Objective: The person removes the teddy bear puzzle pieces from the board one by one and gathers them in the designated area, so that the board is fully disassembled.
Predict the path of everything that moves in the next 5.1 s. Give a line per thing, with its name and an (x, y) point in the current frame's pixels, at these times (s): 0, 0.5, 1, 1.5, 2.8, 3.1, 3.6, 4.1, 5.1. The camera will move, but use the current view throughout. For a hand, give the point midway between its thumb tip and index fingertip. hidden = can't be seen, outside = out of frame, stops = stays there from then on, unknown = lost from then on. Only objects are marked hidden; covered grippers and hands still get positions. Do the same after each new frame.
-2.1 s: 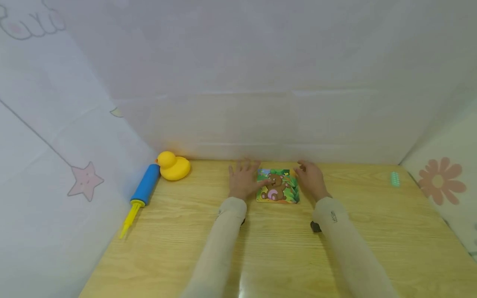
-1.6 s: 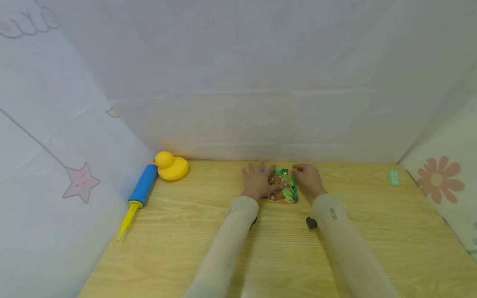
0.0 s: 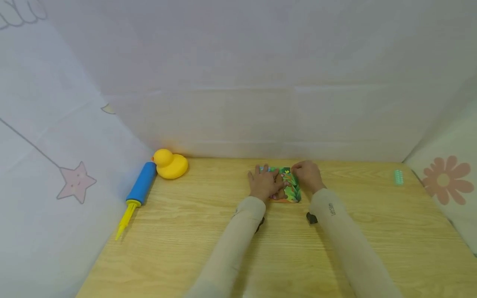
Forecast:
green jigsaw corner piece with dark patch: (288, 173) (288, 173) (287, 173) (292, 172) (346, 177) stops
right hand: (287, 169) (287, 168) (285, 168) (292, 166) (344, 171) (348, 171) (354, 166) (328, 159) (290, 165)

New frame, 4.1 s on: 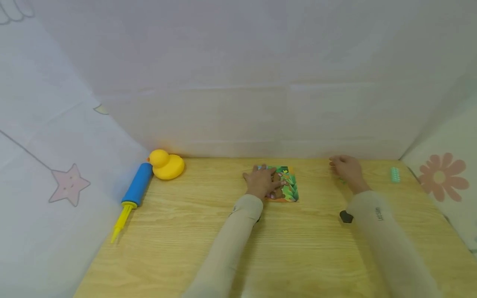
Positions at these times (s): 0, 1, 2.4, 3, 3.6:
left hand: (274, 175) (271, 175) (263, 176) (263, 175) unknown
right hand: (326, 158) (287, 164) (281, 175) (276, 171) (275, 170)

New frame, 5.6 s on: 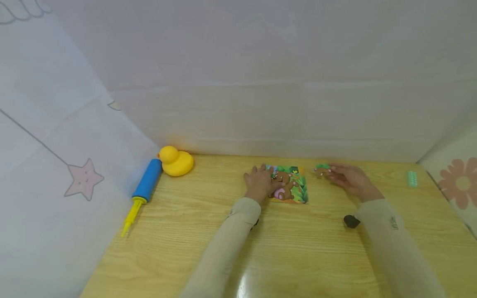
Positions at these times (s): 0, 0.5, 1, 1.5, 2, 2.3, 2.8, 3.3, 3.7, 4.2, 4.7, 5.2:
jigsaw piece with bear head and green treetops: (322, 170) (334, 172) (337, 175) stops
left hand: (273, 175) (273, 175) (272, 175) (272, 175) (272, 175) (272, 175) (271, 175) (267, 172) (263, 172) unknown
right hand: (324, 166) (337, 167) (341, 170) (346, 169) (347, 169) (349, 167) (325, 162) (285, 163) (275, 168) (270, 175) stops

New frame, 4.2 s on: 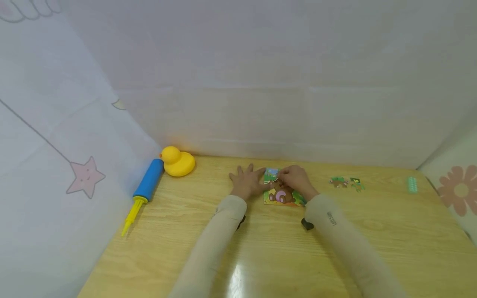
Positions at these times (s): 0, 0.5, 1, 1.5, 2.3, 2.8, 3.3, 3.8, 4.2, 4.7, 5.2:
blue and green jigsaw corner piece: (271, 175) (271, 174) (271, 174) (271, 175) (277, 173) (296, 171) (317, 174) (321, 177) stops
right hand: (271, 177) (272, 177) (272, 177) (272, 176) (278, 173) (295, 172) (315, 174) (321, 176) (321, 176) (328, 175) (324, 174)

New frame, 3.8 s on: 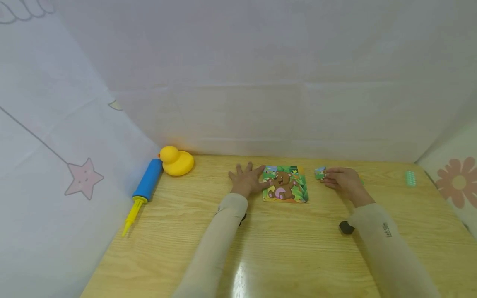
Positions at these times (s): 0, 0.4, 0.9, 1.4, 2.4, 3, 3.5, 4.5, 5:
right hand: (320, 173) (321, 172) (327, 171) (323, 171) (298, 173) (297, 175) stops

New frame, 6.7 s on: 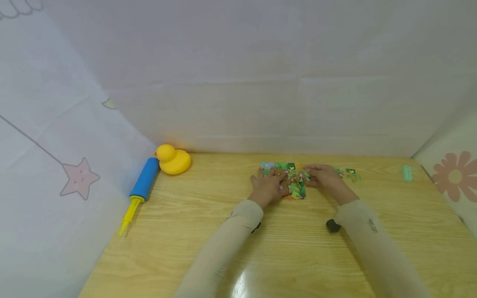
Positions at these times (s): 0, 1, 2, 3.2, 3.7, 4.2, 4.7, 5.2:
jigsaw piece with bear paw and leaves: (300, 176) (342, 180) (358, 191) hidden (358, 192) stops
left hand: (283, 181) (283, 181) (283, 181) (282, 180) (271, 175) unknown
right hand: (300, 169) (343, 174) (361, 181) (312, 169) (287, 171) (280, 173) stops

